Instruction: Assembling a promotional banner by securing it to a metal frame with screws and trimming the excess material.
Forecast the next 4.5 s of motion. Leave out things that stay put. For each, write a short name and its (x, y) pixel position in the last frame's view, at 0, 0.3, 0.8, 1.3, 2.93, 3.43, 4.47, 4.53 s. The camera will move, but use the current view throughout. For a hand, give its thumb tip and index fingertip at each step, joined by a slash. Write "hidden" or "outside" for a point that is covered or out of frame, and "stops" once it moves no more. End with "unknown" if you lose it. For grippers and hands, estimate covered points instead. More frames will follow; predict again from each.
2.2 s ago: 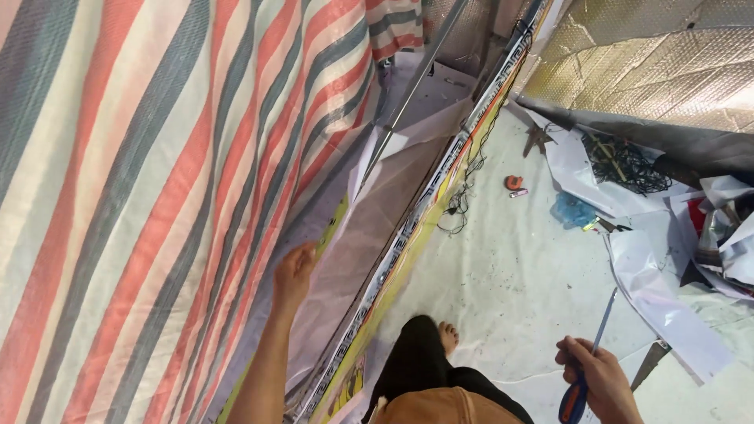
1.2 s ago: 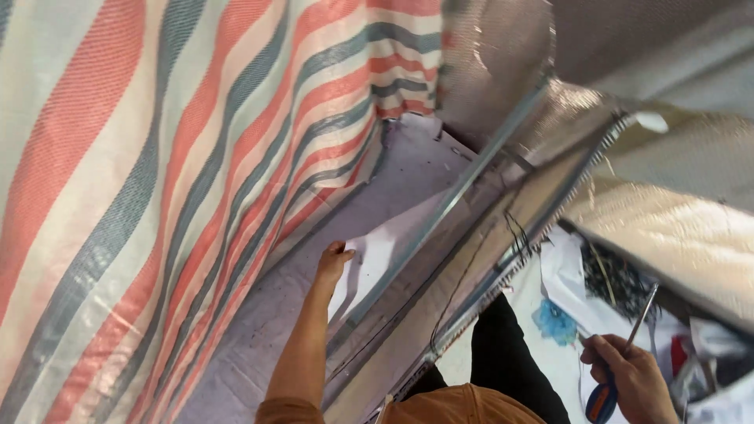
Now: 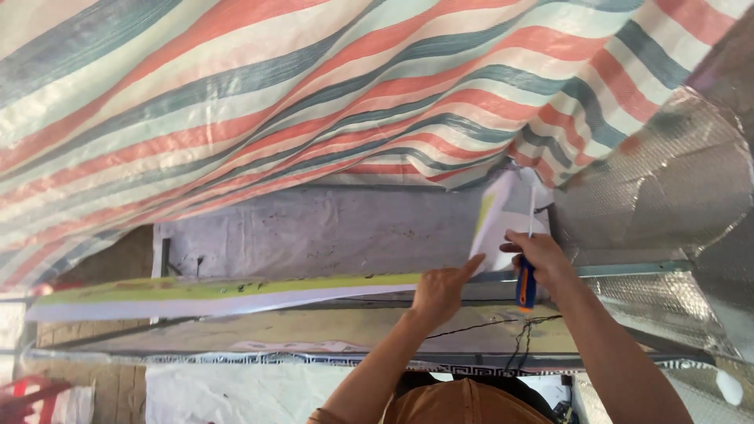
blue and orange screwdriver: (527, 261) (516, 254) (575, 303) (629, 318) (565, 312) (505, 316) (389, 367) (386, 374)
green printed banner: (342, 289) (318, 291) (350, 288) (379, 291) (356, 292) (324, 289) stops
left hand: (451, 286)/(482, 256) (468, 299)/(490, 264) (419, 295)/(427, 296) (425, 300)/(436, 317) (349, 301)/(348, 299) (300, 297)/(303, 298) (297, 299)/(294, 298) (289, 299)/(285, 299)
right hand: (505, 231)/(509, 243) (494, 221)/(503, 229) (558, 271)/(562, 276) (629, 286)/(631, 293) (564, 307)/(577, 290) (525, 285)/(509, 300) (391, 337)/(384, 340) (389, 342)/(385, 343)

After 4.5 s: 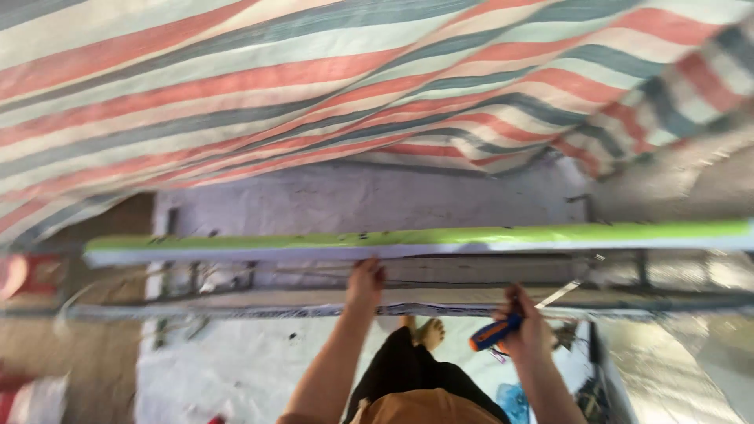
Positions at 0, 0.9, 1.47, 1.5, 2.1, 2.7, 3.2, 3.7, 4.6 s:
blue and orange screwdriver: (518, 319) (519, 306) (430, 263) (416, 264) (251, 269) (226, 262) (229, 268) (218, 256) (274, 293)
green printed banner: (412, 241) (403, 258) (403, 258) (403, 258) (229, 249) (254, 226) (257, 222) (247, 229) (302, 248)
left hand: (376, 256)/(371, 256) (365, 278)/(368, 272) (132, 284)/(126, 279) (123, 283)/(117, 278) (100, 266)/(97, 279) (100, 274)/(92, 286) (101, 266)/(94, 277) (103, 269)/(118, 271) (95, 261)/(105, 267)
right hand: (518, 288)/(514, 289) (511, 283)/(503, 277) (412, 258)/(405, 259) (398, 258)/(392, 259) (239, 273)/(247, 256) (208, 267)/(215, 245) (223, 276)/(219, 246) (207, 259)/(212, 239) (276, 273)/(281, 270)

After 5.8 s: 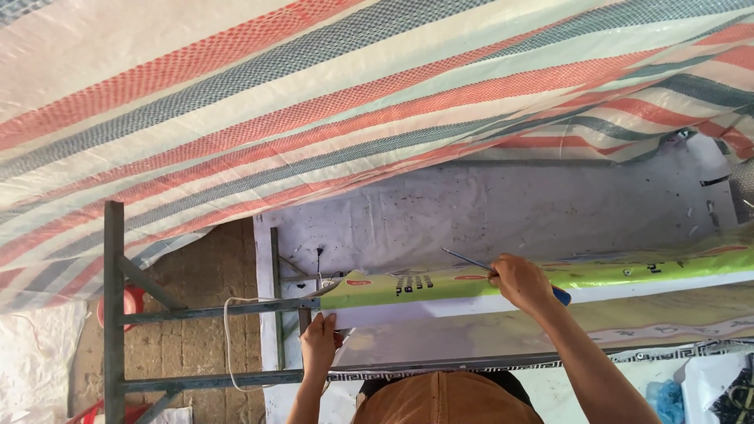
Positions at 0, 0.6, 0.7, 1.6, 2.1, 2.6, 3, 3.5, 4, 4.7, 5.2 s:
blue and orange screwdriver: (507, 274) (537, 308) (539, 316) (506, 341) (548, 345) (592, 312) (594, 320) (575, 337) (407, 292) (383, 300) (394, 321)
green printed banner: (542, 285) (545, 282) (548, 282) (564, 286) (589, 285) (596, 288) (588, 292) (554, 291) (511, 281) (471, 274) (487, 262)
left hand: (330, 317)/(335, 329) (329, 317)/(335, 326) (329, 317)/(334, 325) (322, 317)/(327, 321) (314, 311)/(321, 318) (319, 312)/(325, 318) (321, 316)/(324, 323) (329, 319)/(328, 330) (336, 320)/(334, 331) (340, 315)/(328, 297) (344, 301)/(341, 291)
right hand: (491, 278)/(496, 282) (513, 313)/(519, 315) (517, 318)/(522, 319) (516, 310)/(511, 317) (562, 317)/(557, 324) (632, 283)/(618, 287) (631, 288)/(619, 295) (575, 312)/(585, 309) (386, 302)/(392, 288) (371, 308)/(376, 302) (381, 310)/(382, 303)

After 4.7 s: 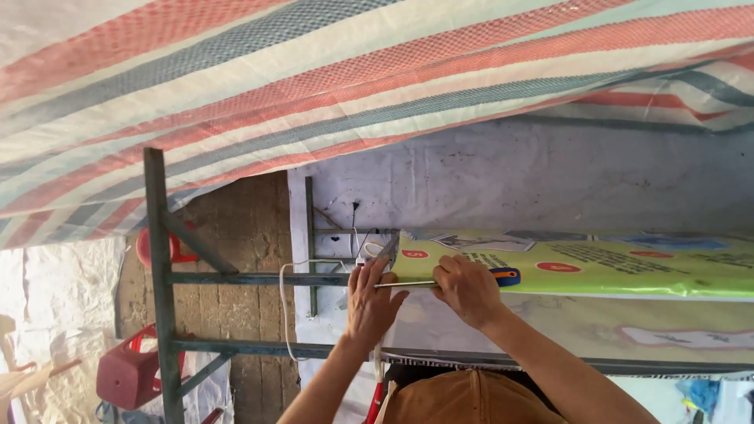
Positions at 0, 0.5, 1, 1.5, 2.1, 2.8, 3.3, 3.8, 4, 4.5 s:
blue and orange screwdriver: (454, 280) (473, 310) (532, 305) (489, 300) (441, 276) (443, 271) (482, 281) (465, 269) (469, 268) (525, 263)
green printed banner: (571, 266) (596, 255) (586, 234) (575, 234) (579, 254) (568, 270) (575, 279) (583, 285) (588, 286) (632, 279)
left hand: (406, 293)/(394, 274) (413, 280)/(409, 269) (415, 278)/(407, 266) (414, 277)/(408, 265) (405, 276)/(377, 250) (405, 312)/(384, 287) (391, 261)/(392, 266) (382, 281)/(379, 235) (401, 266)/(408, 261) (391, 270)/(399, 272)
right hand: (438, 287)/(446, 282) (457, 295)/(459, 289) (500, 293)/(513, 278) (465, 292)/(472, 273) (420, 287)/(434, 279) (424, 286)/(430, 267) (431, 308)/(448, 277) (437, 267)/(457, 271) (438, 266)/(454, 276) (492, 274)/(505, 262)

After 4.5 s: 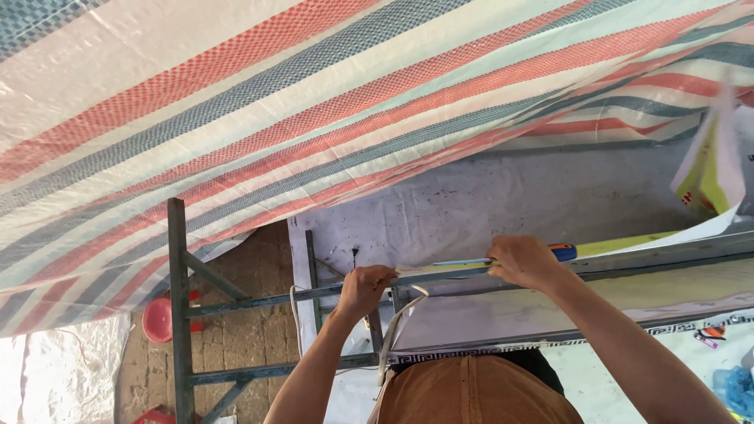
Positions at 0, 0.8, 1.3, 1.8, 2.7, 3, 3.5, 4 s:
blue and orange screwdriver: (509, 257) (511, 297) (513, 303) (533, 293) (510, 265) (505, 270) (512, 273) (525, 299)
green printed banner: (595, 245) (565, 257) (570, 258) (570, 257) (566, 250) (568, 250) (571, 253) (559, 254)
left hand: (391, 274)/(398, 275) (393, 303)/(403, 298) (485, 271)/(482, 260) (480, 280)/(474, 264) (465, 266)/(465, 268) (471, 278)/(467, 257) (478, 273)/(471, 267) (472, 270)/(467, 268)
right hand: (483, 271)/(492, 260) (506, 287)/(488, 274) (493, 296)/(496, 293) (507, 286)/(512, 282) (486, 274)/(499, 262) (485, 269)/(501, 265) (495, 271)/(505, 267) (503, 276)/(501, 283)

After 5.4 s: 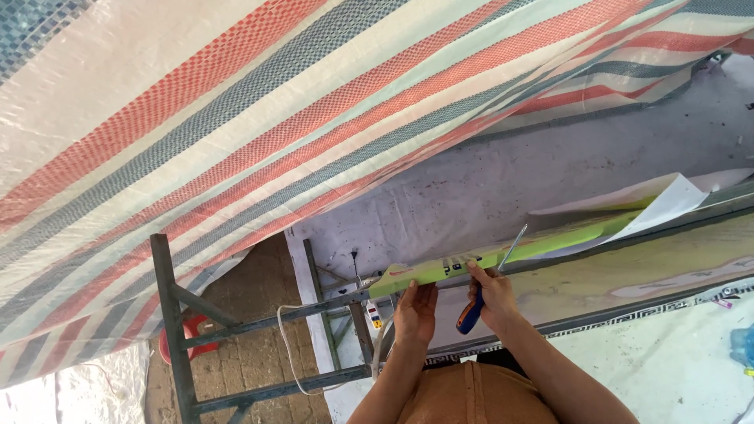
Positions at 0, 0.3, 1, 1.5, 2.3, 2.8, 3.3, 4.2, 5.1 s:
blue and orange screwdriver: (488, 285) (487, 285) (487, 283) (488, 283) (508, 288) (747, 170) (678, 149) outside outside
green printed banner: (536, 243) (539, 245) (536, 244) (539, 241) (540, 245) (563, 234) (548, 231) (607, 225) (646, 215)
left hand: (412, 281)/(416, 280) (395, 284)/(401, 285) (384, 286)/(387, 273) (378, 290)/(387, 282) (437, 270)/(444, 266) (437, 263)/(448, 258) (479, 256)/(483, 253) (489, 254)/(490, 255) (632, 161)/(619, 165)
right hand: (470, 262)/(473, 275) (469, 264)/(471, 276) (470, 264)/(472, 276) (468, 265)/(477, 275) (489, 263)/(490, 274) (694, 163)/(723, 186) (663, 164)/(658, 171) outside (753, 191)/(741, 206)

